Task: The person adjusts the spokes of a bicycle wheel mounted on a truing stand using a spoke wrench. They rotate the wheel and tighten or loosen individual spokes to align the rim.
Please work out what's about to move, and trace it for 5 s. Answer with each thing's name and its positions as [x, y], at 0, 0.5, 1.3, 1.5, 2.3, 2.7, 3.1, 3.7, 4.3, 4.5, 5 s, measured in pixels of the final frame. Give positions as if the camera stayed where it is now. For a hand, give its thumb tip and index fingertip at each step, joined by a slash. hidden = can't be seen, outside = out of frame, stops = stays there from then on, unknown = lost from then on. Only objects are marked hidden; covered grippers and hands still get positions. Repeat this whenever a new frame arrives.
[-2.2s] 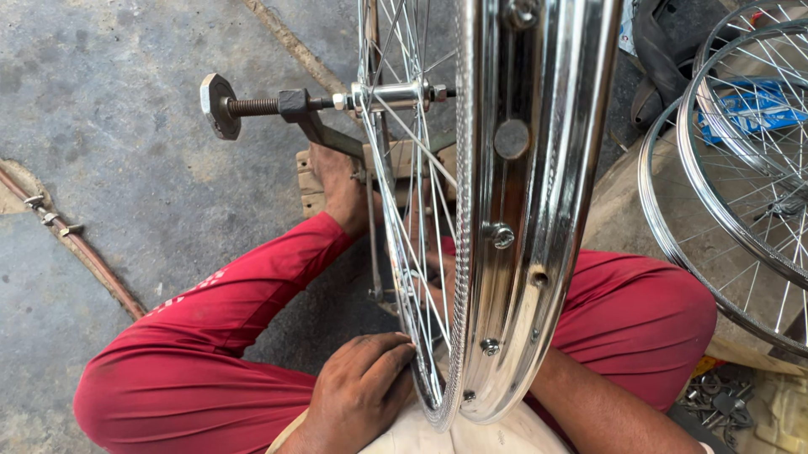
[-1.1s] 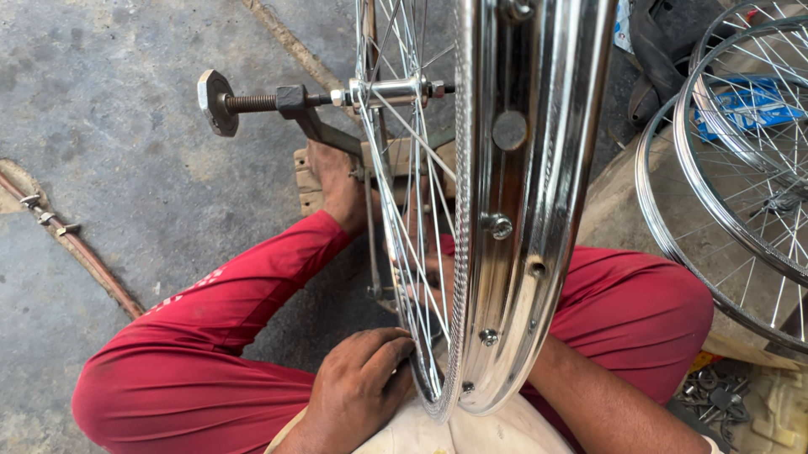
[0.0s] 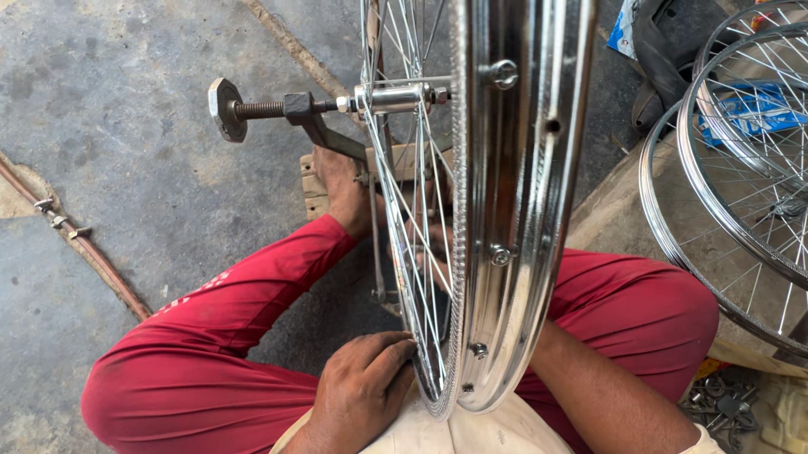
chrome spoked bicycle wheel: [480, 202] [480, 203] [491, 204] [485, 206] [474, 206] [472, 206] [482, 205] [484, 204] [497, 204] [498, 203] [491, 202]
left hand: [412, 370]/[408, 346] [415, 373]/[411, 348] [415, 373]/[411, 350] [415, 371]/[411, 348] [422, 387]/[417, 365] [412, 371]/[409, 340] [416, 367]/[411, 340] [419, 380]/[415, 351] stops
right hand: [426, 263]/[414, 237] [403, 284]/[391, 269] [384, 290]/[399, 265] [406, 288]/[408, 255] [420, 335]/[419, 300] [426, 327]/[423, 293] [428, 288]/[424, 259] [420, 288]/[416, 260] [404, 285]/[406, 260] [397, 286]/[403, 261] [423, 274]/[427, 253]

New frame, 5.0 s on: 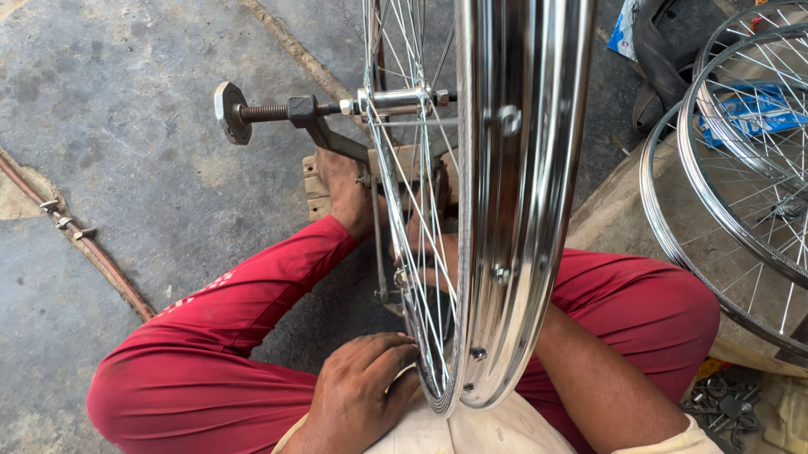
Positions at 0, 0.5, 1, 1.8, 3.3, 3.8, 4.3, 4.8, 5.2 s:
chrome spoked bicycle wheel: [484, 202] [477, 204] [465, 204] [476, 203] [481, 208] [495, 206] [486, 206] stops
small metal spoke wrench: [401, 277] [412, 285] [407, 281] hidden [426, 257] [414, 270] [409, 280] stops
left hand: [416, 380]/[410, 351] [417, 380]/[412, 355] [413, 374]/[412, 350] [430, 402]/[414, 374] [418, 388]/[413, 360] [413, 368]/[409, 340] stops
right hand: [417, 273]/[422, 253] [411, 324]/[415, 296] [414, 304]/[417, 279] [427, 288]/[428, 265] [423, 290]/[423, 267] [413, 295]/[413, 272] [410, 286]/[410, 262] [411, 260]/[410, 240] [405, 278]/[404, 253]

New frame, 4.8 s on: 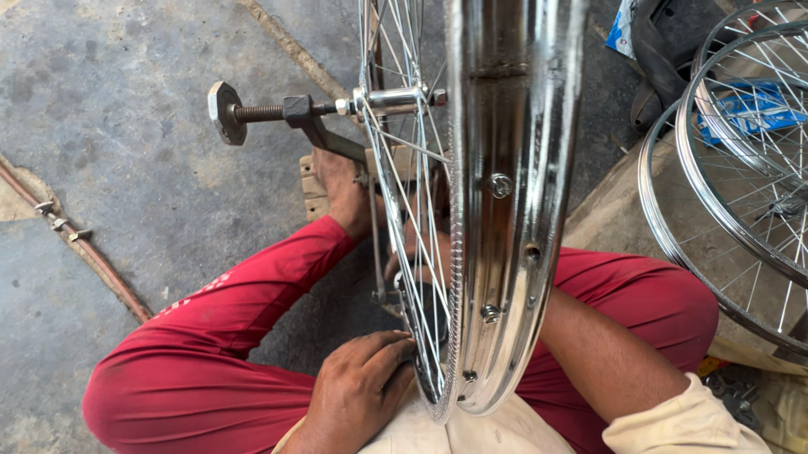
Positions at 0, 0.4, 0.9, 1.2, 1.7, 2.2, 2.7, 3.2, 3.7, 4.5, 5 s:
chrome spoked bicycle wheel: [476, 202] [482, 201] [464, 202] [462, 202] [459, 200] [462, 202] [458, 201] [455, 201] [461, 200] [462, 201] [458, 195]
small metal spoke wrench: [401, 281] [400, 280] [401, 280] [404, 282] [400, 279] [406, 282] [400, 274] [399, 273] [397, 257] [399, 250] [396, 262]
left hand: [412, 372]/[407, 347] [411, 371]/[406, 344] [408, 369]/[406, 341] [409, 370]/[406, 343] [410, 374]/[407, 346] [410, 370]/[408, 343] [408, 369]/[406, 342] [411, 376]/[407, 341] [420, 389]/[413, 369] [422, 395]/[412, 374] [425, 400]/[413, 376]
right hand: [408, 261]/[406, 240] [402, 279]/[400, 254] [400, 278]/[398, 255] [398, 279]/[396, 254] [409, 310]/[404, 286] [417, 337]/[409, 310] [409, 296]/[404, 272] [413, 296]/[409, 270] [393, 267]/[397, 242] [381, 257]/[395, 229] [428, 298]/[411, 277]

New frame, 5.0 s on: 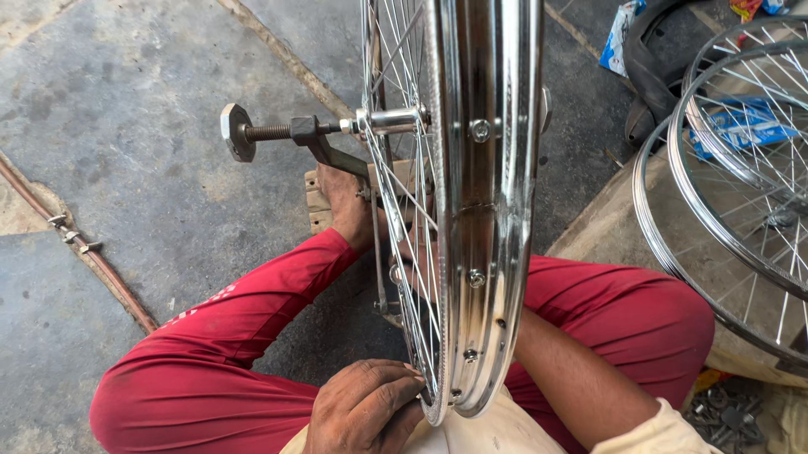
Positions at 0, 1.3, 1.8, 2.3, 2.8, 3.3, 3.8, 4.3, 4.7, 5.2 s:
chrome spoked bicycle wheel: [457, 208] [457, 219] [459, 220] [463, 217] [464, 219] [469, 219] [462, 219] [460, 216] [468, 213] [458, 216]
small metal spoke wrench: [398, 274] [421, 250] [422, 251] [416, 276] [413, 288] [410, 289] [413, 294] [408, 306] [401, 289] [403, 290]
left hand: [427, 408]/[415, 384] [416, 389]/[409, 356] [427, 406]/[411, 373] [421, 399]/[412, 375] [414, 393]/[411, 366] [414, 392]/[410, 367] [421, 400]/[411, 372] [413, 381]/[408, 357] stops
right hand: [430, 309]/[413, 288] [426, 312]/[414, 290] [427, 315]/[414, 295] [419, 310]/[409, 290] [416, 322]/[406, 300] [414, 322]/[405, 302] [417, 314]/[407, 298] [419, 313]/[406, 301] [416, 313]/[405, 297] [417, 319]/[406, 300]

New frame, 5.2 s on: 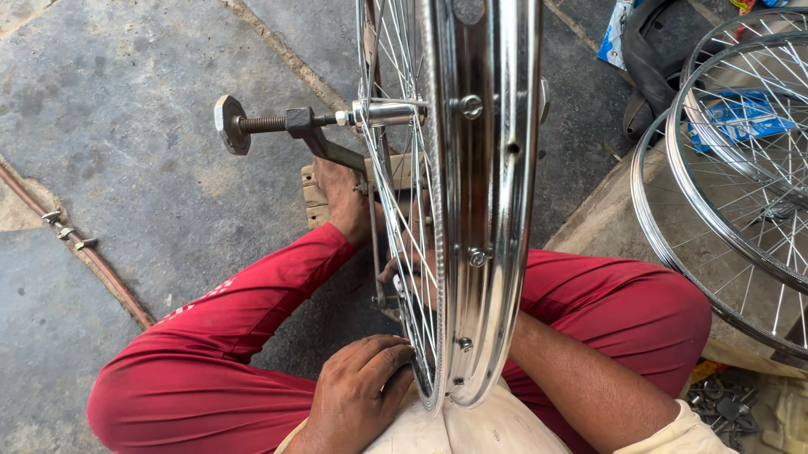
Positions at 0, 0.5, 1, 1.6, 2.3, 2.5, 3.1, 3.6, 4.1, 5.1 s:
small metal spoke wrench: [400, 284] [403, 287] [399, 289] [407, 277] hidden hidden hidden hidden hidden [422, 253]
left hand: [412, 374]/[405, 353] [413, 376]/[407, 356] [412, 379]/[406, 358] [416, 387]/[408, 366] [420, 398]/[410, 375] [422, 397]/[410, 376] [414, 392]/[408, 367] [413, 390]/[409, 369] [416, 394]/[408, 366] [412, 383]/[408, 358]
right hand: [414, 312]/[404, 293] [398, 294]/[397, 275] [398, 291]/[396, 264] [419, 327]/[412, 307] [418, 314]/[408, 292] [412, 283]/[404, 259] [409, 272]/[403, 255] [416, 276]/[410, 267] [417, 279]/[397, 273] [413, 265]/[401, 257]

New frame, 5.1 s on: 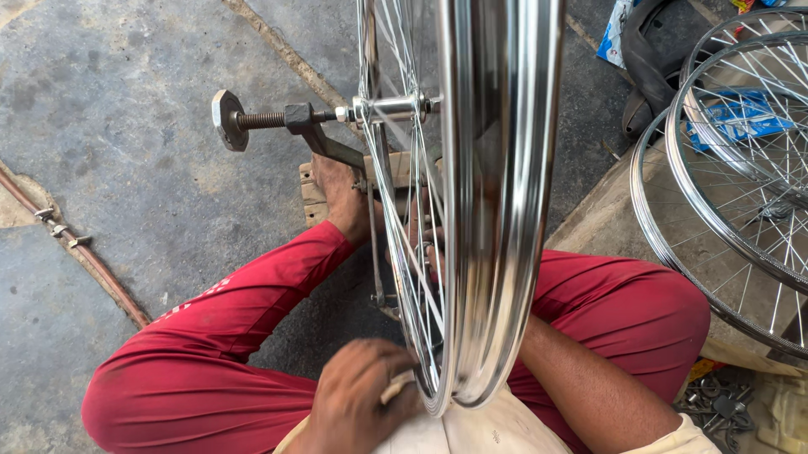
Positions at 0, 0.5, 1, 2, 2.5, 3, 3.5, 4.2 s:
small metal spoke wrench: [423, 251] [423, 250] [424, 251] [419, 258] [414, 277] [409, 280] [403, 292] [412, 264]
left hand: [414, 383]/[410, 357] [406, 372]/[398, 340] [417, 380]/[408, 350] [415, 391]/[410, 369] [407, 382]/[407, 355] stops
right hand: [414, 264]/[402, 255] [416, 281]/[404, 273] [418, 284]/[406, 276] [430, 292]/[417, 287] [439, 329]/[426, 324] [415, 285]/[404, 278] [427, 290]/[416, 285] [423, 281]/[413, 272]

